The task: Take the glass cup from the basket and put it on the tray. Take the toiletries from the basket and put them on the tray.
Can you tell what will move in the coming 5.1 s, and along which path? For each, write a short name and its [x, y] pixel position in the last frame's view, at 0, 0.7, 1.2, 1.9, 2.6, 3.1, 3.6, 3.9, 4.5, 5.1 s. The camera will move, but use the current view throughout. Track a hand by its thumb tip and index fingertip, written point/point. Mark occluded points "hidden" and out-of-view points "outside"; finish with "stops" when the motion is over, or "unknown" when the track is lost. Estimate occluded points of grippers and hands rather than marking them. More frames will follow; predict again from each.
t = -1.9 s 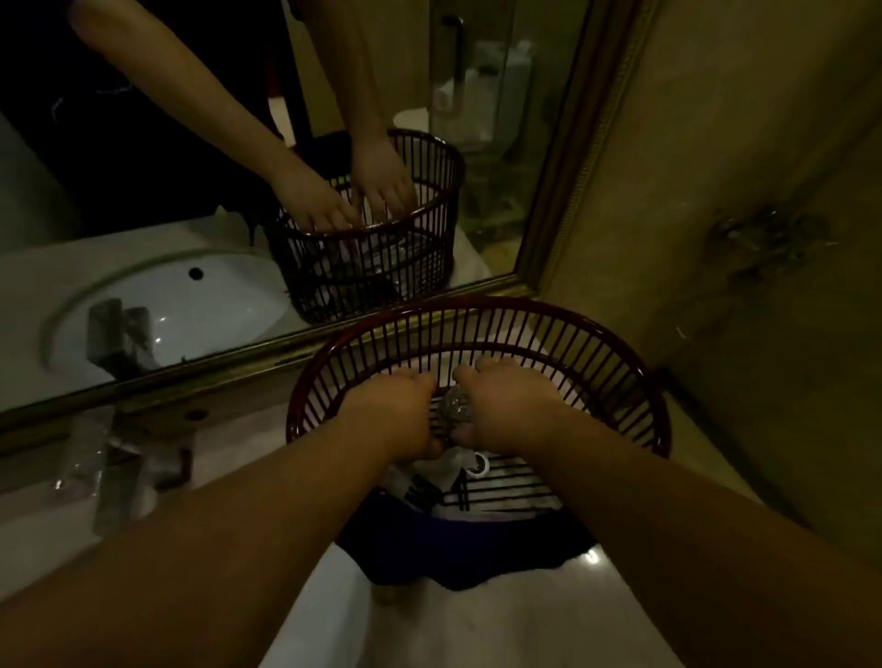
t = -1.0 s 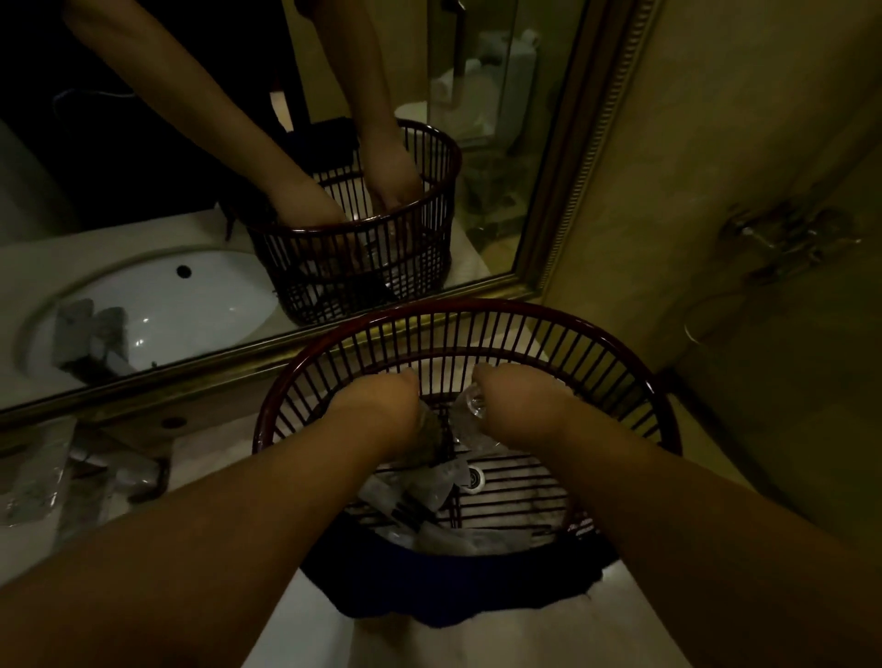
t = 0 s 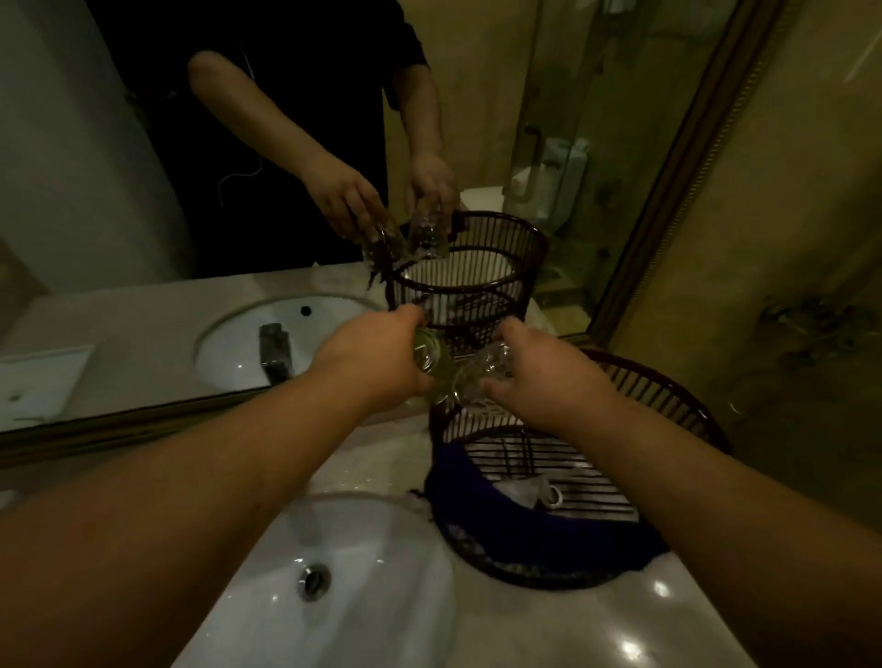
green glass cup: [429, 361] outside outside outside outside hidden hidden hidden hidden hidden
clear glass cup: [481, 375] outside outside outside outside hidden hidden hidden hidden hidden
left hand: [433, 379]/[419, 326] outside outside outside [10, 522]/[15, 494] [342, 440]/[343, 406] [534, 437]/[526, 414] [532, 456]/[518, 443] [515, 474]/[508, 461] [540, 472]/[503, 430]
right hand: [479, 382]/[494, 343] outside outside outside [28, 505]/[64, 474] [360, 425]/[385, 408] [562, 427]/[575, 427] [548, 460]/[558, 454] [531, 501]/[525, 495] [522, 441]/[526, 450]

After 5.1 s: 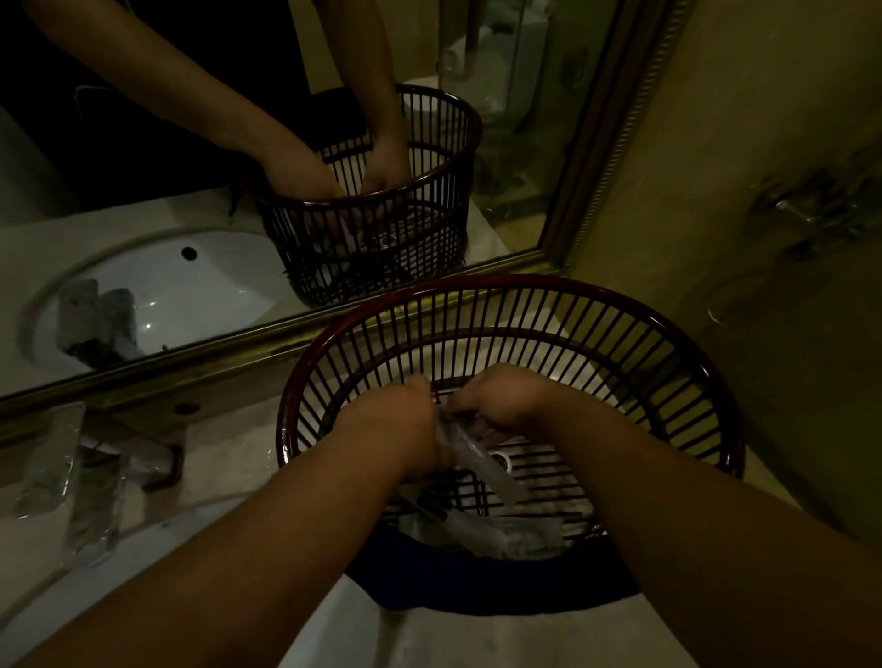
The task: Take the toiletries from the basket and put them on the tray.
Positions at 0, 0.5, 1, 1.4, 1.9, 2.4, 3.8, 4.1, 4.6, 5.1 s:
small round black-and-white toiletry container: [500, 463] [500, 463] [500, 463] [500, 463] [500, 463] [500, 463] [500, 463] [500, 463] [490, 449] [479, 435]
wrapped toothbrush packet: [441, 514] [441, 514] [441, 514] [455, 425] [437, 391] hidden hidden hidden hidden hidden
wrapped comb packet: [510, 534] [510, 534] [510, 534] [510, 534] [510, 534] [472, 530] [454, 426] [439, 436] hidden hidden
left hand: [466, 456]/[420, 398] [419, 425]/[421, 353] [419, 433]/[418, 372] [425, 412]/[412, 381] [434, 426]/[418, 370] [428, 422]/[435, 371] [454, 412]/[432, 386] [454, 433]/[420, 368] [440, 423]/[430, 375] [438, 412]/[430, 369]
right hand: [445, 411]/[453, 420] [452, 392]/[446, 407] [437, 510]/[445, 507] [457, 408]/[447, 420] [477, 498]/[472, 505] [500, 521]/[502, 512] [461, 409]/[441, 403] [496, 471]/[501, 451] [496, 474]/[484, 450] [479, 443]/[484, 435]

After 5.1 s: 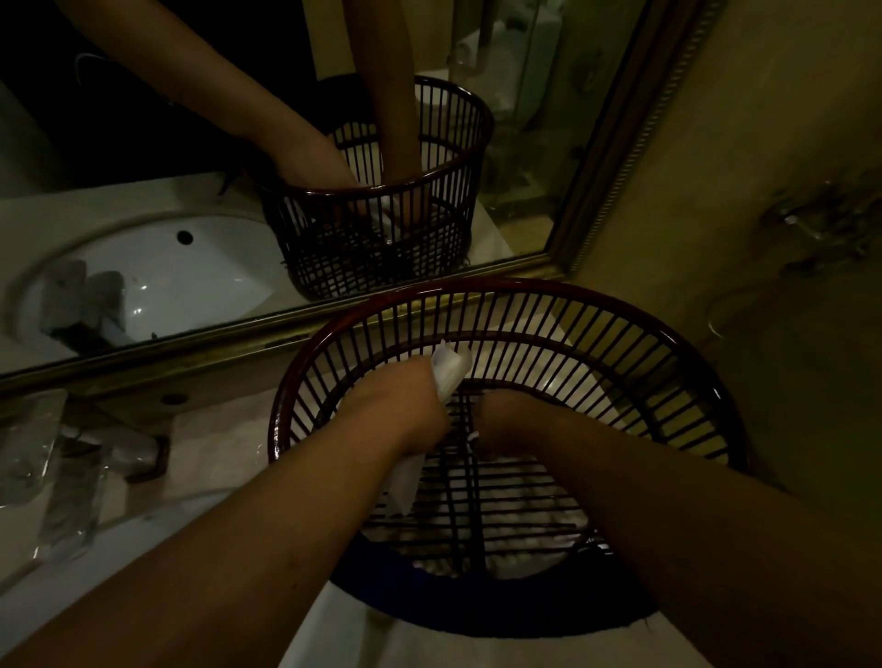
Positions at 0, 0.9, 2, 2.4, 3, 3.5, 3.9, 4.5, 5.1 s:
small round black-and-white toiletry container: [474, 439] [180, 349] outside outside outside outside stops
left hand: [435, 415]/[428, 370] [134, 353]/[141, 301] outside outside outside outside outside outside outside
right hand: [474, 447]/[479, 440] [221, 347]/[206, 323] outside outside outside outside outside outside outside

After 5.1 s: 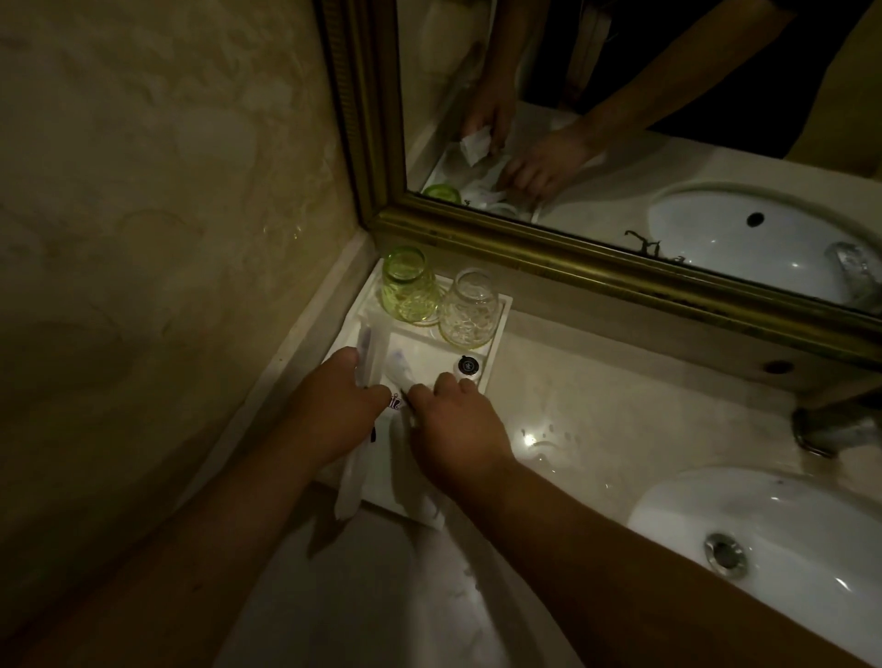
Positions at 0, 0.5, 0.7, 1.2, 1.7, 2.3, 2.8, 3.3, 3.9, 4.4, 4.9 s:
wrapped toothbrush packet: [408, 393] [407, 395] [408, 396] [389, 386] hidden hidden hidden hidden hidden hidden [328, 378]
wrapped toothbrush packet: hidden hidden hidden hidden hidden [373, 366] [354, 409] [338, 416] [394, 424] [380, 407] [375, 403]
left hand: [382, 387]/[375, 368] [375, 388]/[370, 367] [368, 390]/[363, 369] [357, 387]/[348, 368] [346, 384]/[333, 364] [394, 369]/[378, 348] [360, 381]/[355, 363] [346, 377]/[342, 366] [366, 368]/[360, 343] [358, 382]/[366, 367] [417, 387]/[403, 349]
right hand: [425, 418]/[419, 393] [419, 421]/[421, 408] [429, 424]/[423, 415] [394, 418]/[398, 425] [361, 400]/[351, 387] [400, 409]/[401, 406] [410, 425]/[409, 413] [388, 406]/[395, 379] [400, 425]/[394, 411] [381, 416]/[369, 410] [442, 440]/[439, 415]

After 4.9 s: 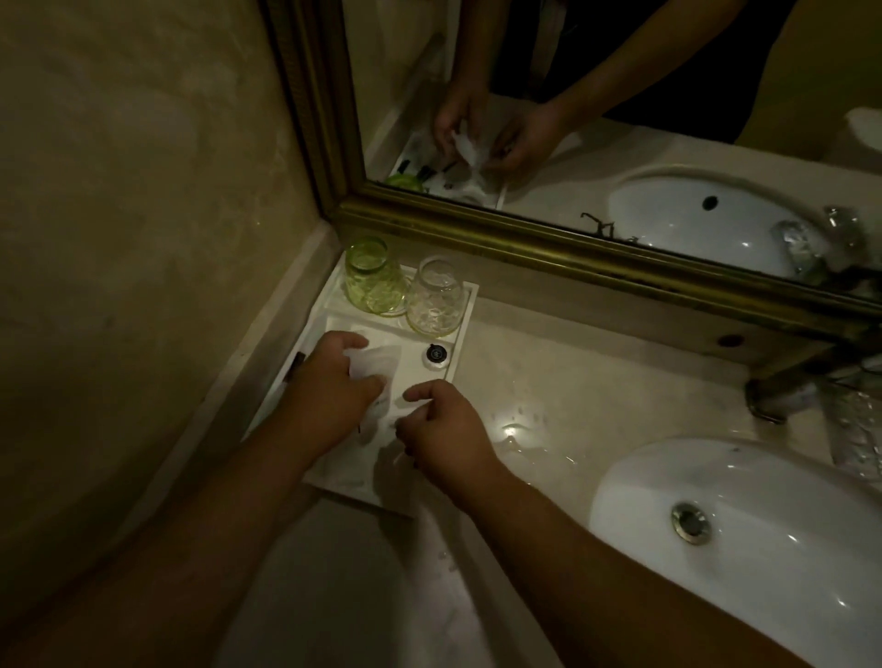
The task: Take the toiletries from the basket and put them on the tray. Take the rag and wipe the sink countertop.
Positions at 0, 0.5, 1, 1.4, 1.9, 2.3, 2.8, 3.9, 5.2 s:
purple rag: hidden hidden hidden hidden outside outside outside [797, 619] [532, 464]
small square toiletry sachet: [375, 369] [418, 377] [412, 401] [408, 421] stops
left hand: [382, 376]/[367, 339] [423, 381]/[406, 354] [413, 407]/[408, 382] [708, 463]/[697, 406] outside outside outside [813, 554]/[804, 505] [380, 627]/[311, 541]
right hand: [408, 427]/[405, 403] [417, 410]/[428, 391] [418, 433]/[423, 409] [729, 497]/[727, 448] outside outside outside [820, 575]/[824, 515] [550, 489]/[556, 463]

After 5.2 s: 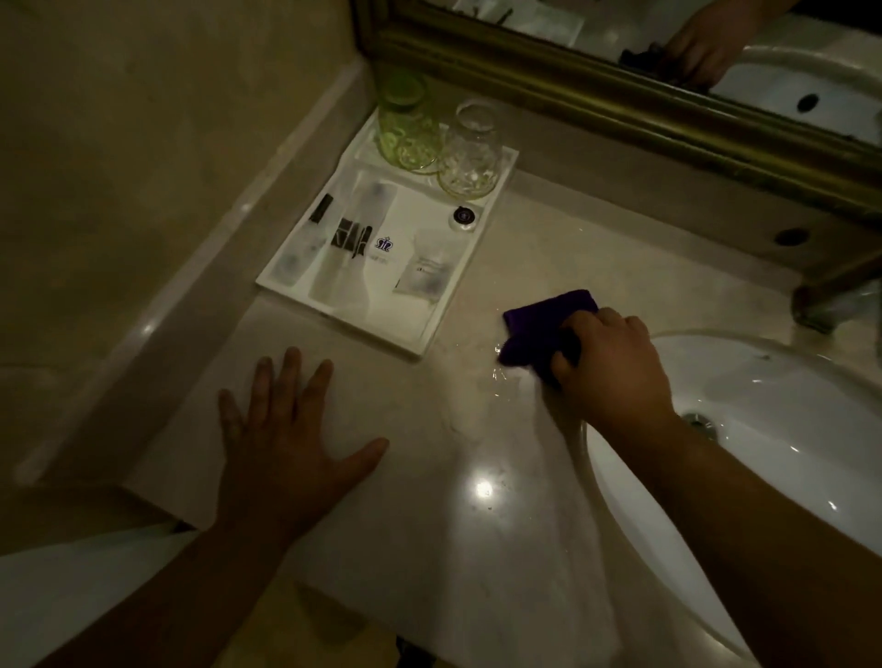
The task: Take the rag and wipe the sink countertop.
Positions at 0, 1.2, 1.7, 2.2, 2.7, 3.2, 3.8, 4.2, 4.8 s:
purple rag: [546, 331] [442, 411] [553, 316] [534, 470] [562, 446] [498, 325] [543, 375] [536, 384] [503, 515]
right hand: [559, 352]/[570, 331] [458, 424]/[457, 397] [557, 348]/[561, 322] [544, 518]/[540, 494] [565, 448]/[566, 431] [482, 355]/[494, 328] [565, 344]/[579, 306] [509, 396]/[506, 378] [479, 561]/[468, 547]

